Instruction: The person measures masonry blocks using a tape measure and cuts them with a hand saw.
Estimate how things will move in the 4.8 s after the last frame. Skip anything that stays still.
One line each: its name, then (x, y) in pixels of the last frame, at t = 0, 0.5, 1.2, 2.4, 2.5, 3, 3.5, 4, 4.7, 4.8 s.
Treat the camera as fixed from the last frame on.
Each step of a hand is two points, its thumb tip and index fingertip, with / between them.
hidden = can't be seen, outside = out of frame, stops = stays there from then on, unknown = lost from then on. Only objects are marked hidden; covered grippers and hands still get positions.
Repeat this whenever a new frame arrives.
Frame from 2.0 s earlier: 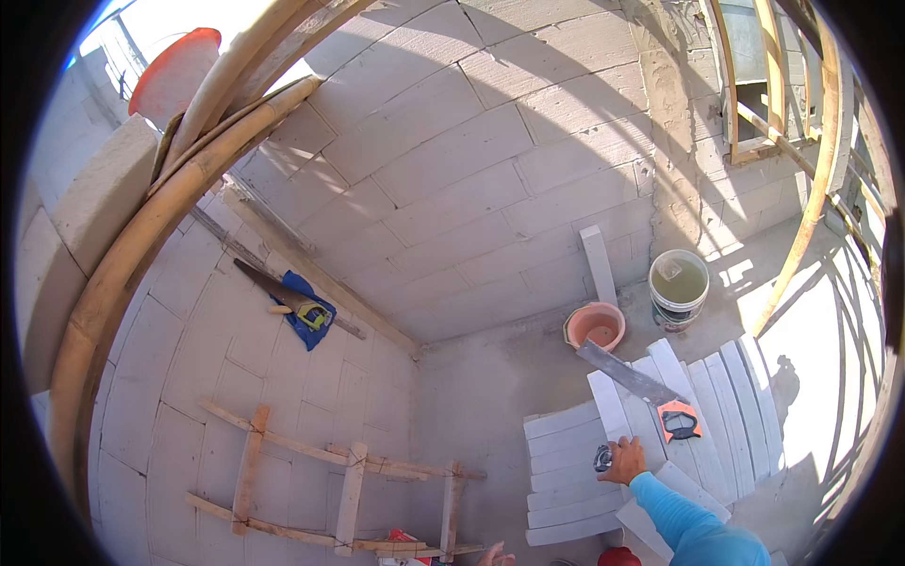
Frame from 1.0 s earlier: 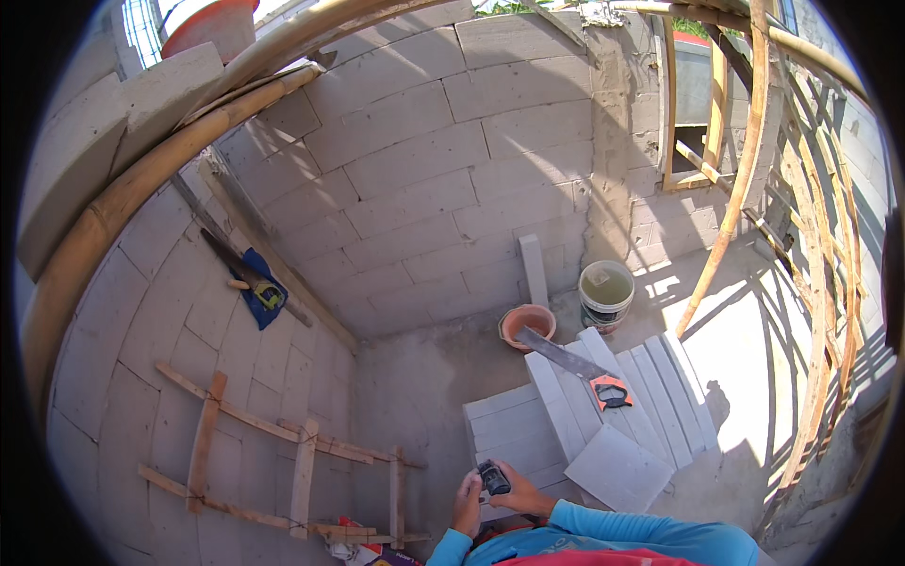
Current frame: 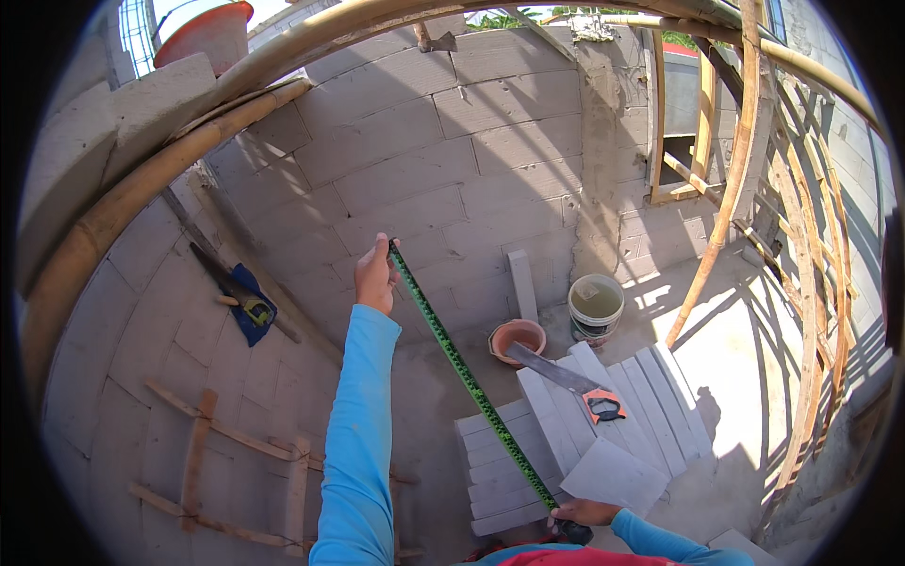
black tape measure with green blade: (570, 529) (531, 319) (494, 225) (534, 526) (531, 529) (522, 557) (455, 563) (347, 546) (311, 512) (307, 484)
left hand: (380, 241)/(388, 248) (419, 520)/(417, 529) (430, 545)/(433, 552) (443, 519)/(446, 518) (458, 504)/(462, 502) (498, 514)/(512, 515) (440, 537)/(466, 537) (346, 520)/(361, 534) (332, 489)/(337, 501) (328, 466)/(330, 478)
right hand: (553, 513)/(549, 524) (519, 283)/(517, 301) (491, 198)/(490, 204) (522, 503)/(516, 514) (520, 507)/(514, 518) (508, 536)/(503, 542) (449, 540)/(450, 544) (364, 516)/(371, 515) (389, 442)/(386, 456) (408, 409)/(402, 422)

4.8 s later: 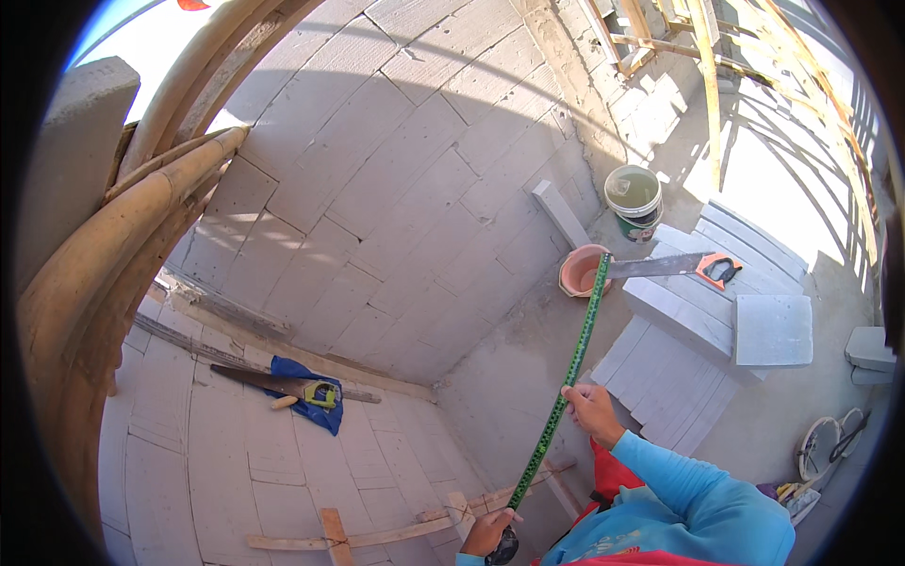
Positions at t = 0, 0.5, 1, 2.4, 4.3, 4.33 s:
black tape measure with green blade: (503, 545) (364, 402) (298, 298) (285, 101) (288, 95) (289, 94)
left hand: (507, 510)/(515, 520) (365, 391)/(369, 403) (293, 308)/(293, 316) (270, 85)/(261, 99) (276, 85)/(268, 100) (275, 85)/(268, 101)
right hand: (565, 389)/(567, 408) (538, 206)/(536, 221) (445, 121)/(445, 135) outside outside outside

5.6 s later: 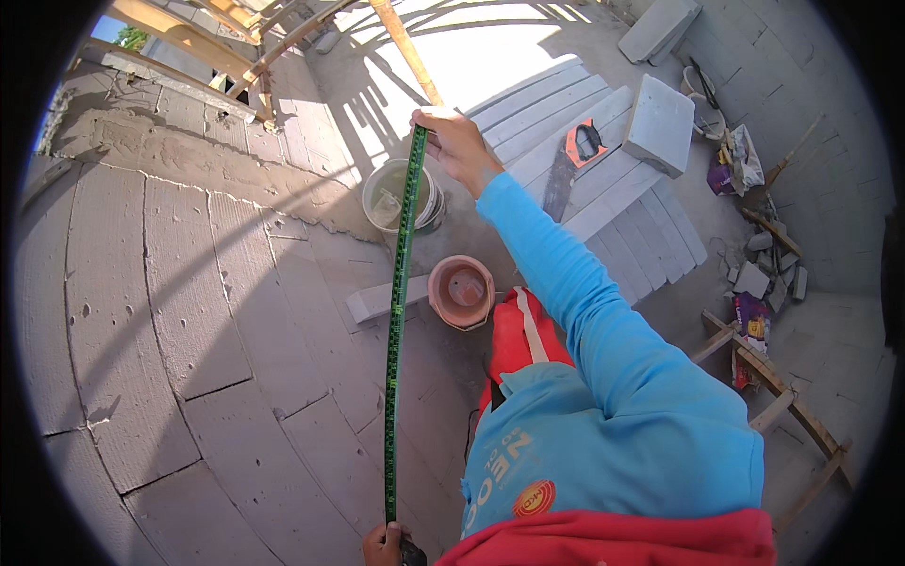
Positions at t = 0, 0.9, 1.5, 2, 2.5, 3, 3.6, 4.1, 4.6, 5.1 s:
black tape measure with green blade: (410, 550) (586, 423) (706, 317) (715, 266) (704, 193) (723, 144) (713, 107) (703, 80) (738, 105) (695, 70)
left hand: (392, 521)/(408, 536) (605, 390)/(597, 401) (710, 288)/(708, 295) (719, 241)/(716, 251) (693, 168)/(694, 181) (710, 122)/(710, 128) (695, 98)/(694, 106) (680, 64)/(681, 74) (711, 94)/(713, 108) (666, 67)/(670, 81)
right hand: (418, 116)/(418, 115) (648, 365)/(642, 365) (798, 292)/(795, 289) (804, 305)/(802, 302) (787, 154)/(784, 152) (723, 102)/(713, 101) (699, 86)/(692, 91) (644, 31)/(647, 36) outside outside

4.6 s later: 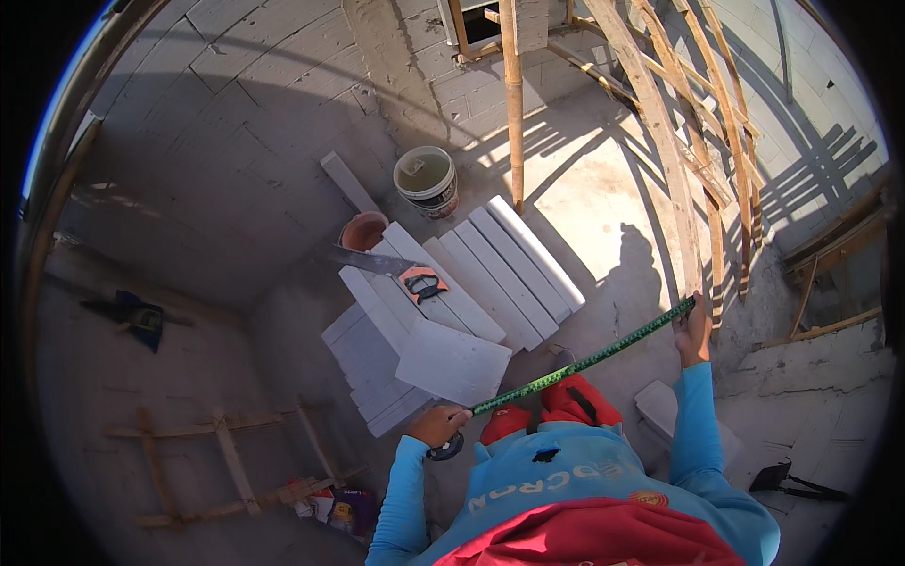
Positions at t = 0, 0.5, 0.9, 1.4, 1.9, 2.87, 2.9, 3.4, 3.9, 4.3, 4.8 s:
black tape measure with green blade: (445, 444) (485, 392) (523, 344) (511, 384) (506, 361) (371, 74) (373, 66) (363, 18) outside outside outside
left hand: (466, 414)/(460, 421) (491, 356)/(483, 367) (511, 308)/(504, 325) (509, 342)/(508, 358) (490, 324)/(492, 339) (360, 42)/(348, 53) (360, 37)/(349, 48) outside/(348, 1) outside outside outside
right hand: (696, 290)/(691, 300) (701, 269)/(695, 277) (698, 210)/(691, 215) (671, 188)/(663, 184) (687, 219)/(680, 217) (743, 107)/(740, 105) (736, 91)/(733, 90) outside outside outside outside

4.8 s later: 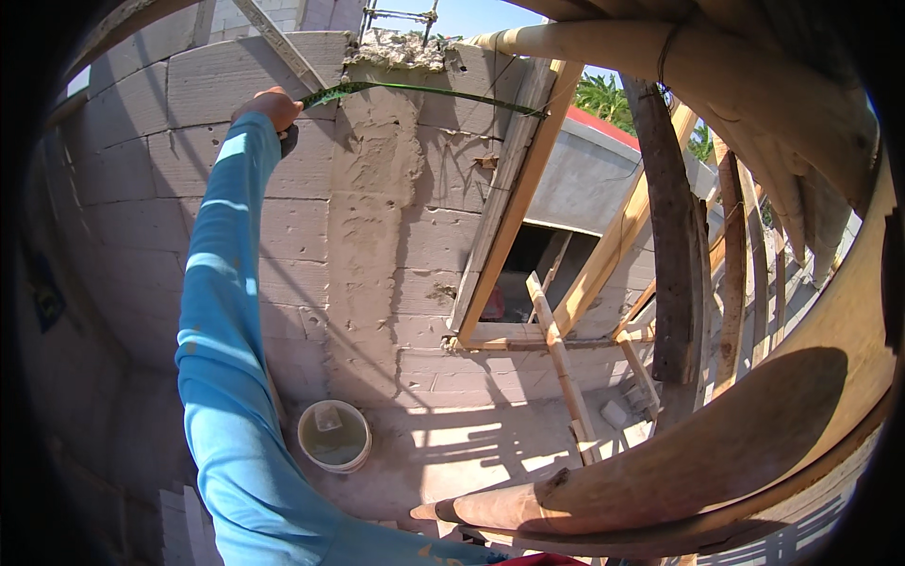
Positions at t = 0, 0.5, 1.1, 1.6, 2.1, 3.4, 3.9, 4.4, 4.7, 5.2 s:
black tape measure with green blade: (287, 139) (290, 137) (298, 132) (296, 135) (300, 133) (298, 135) (298, 134) (228, 225) (212, 300) (281, 270)
left hand: (296, 102)/(278, 107) (299, 102)/(283, 106) (309, 97)/(289, 99) (307, 99)/(287, 105) (300, 98)/(296, 97) (298, 100)/(295, 100) (309, 95)/(289, 104) (256, 173)/(250, 201) (220, 246)/(223, 267) (294, 203)/(298, 232)
right hand: (606, 471)/(631, 426) (598, 469)/(630, 410) (591, 464)/(616, 422) (596, 487)/(623, 446) (596, 487)/(620, 454) unknown

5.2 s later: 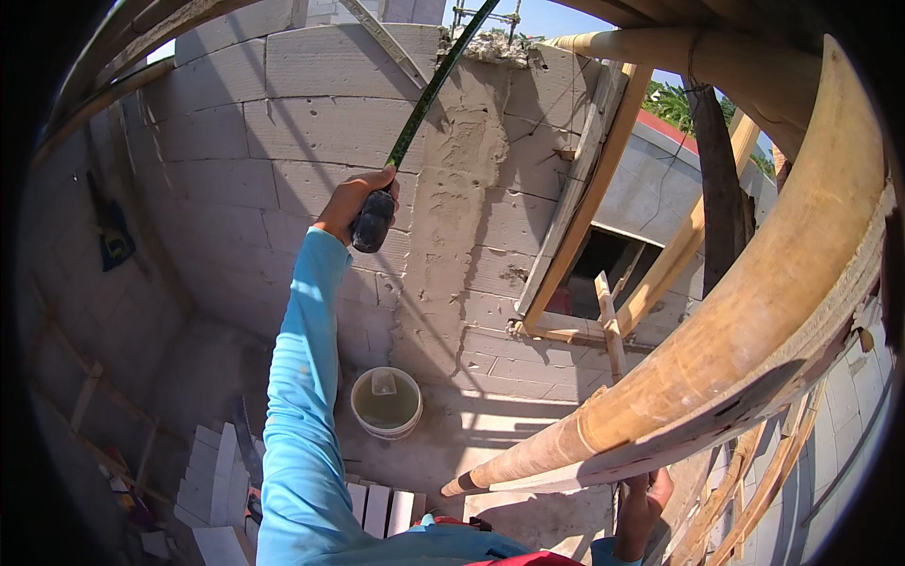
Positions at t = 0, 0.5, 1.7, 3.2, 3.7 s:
black tape measure with green blade: (373, 221) (426, 196) (514, 69) (450, 29) (431, 20)
left hand: (392, 165)/(392, 190) (445, 143)/(446, 169) (509, 37)/(512, 37) (452, 28)/(420, 32) (425, 18)/(399, 28)
right hand: (641, 465)/(631, 460) (656, 462)/(641, 459) (655, 462)/(649, 455) (641, 465)/(654, 458) (648, 460)/(645, 458)

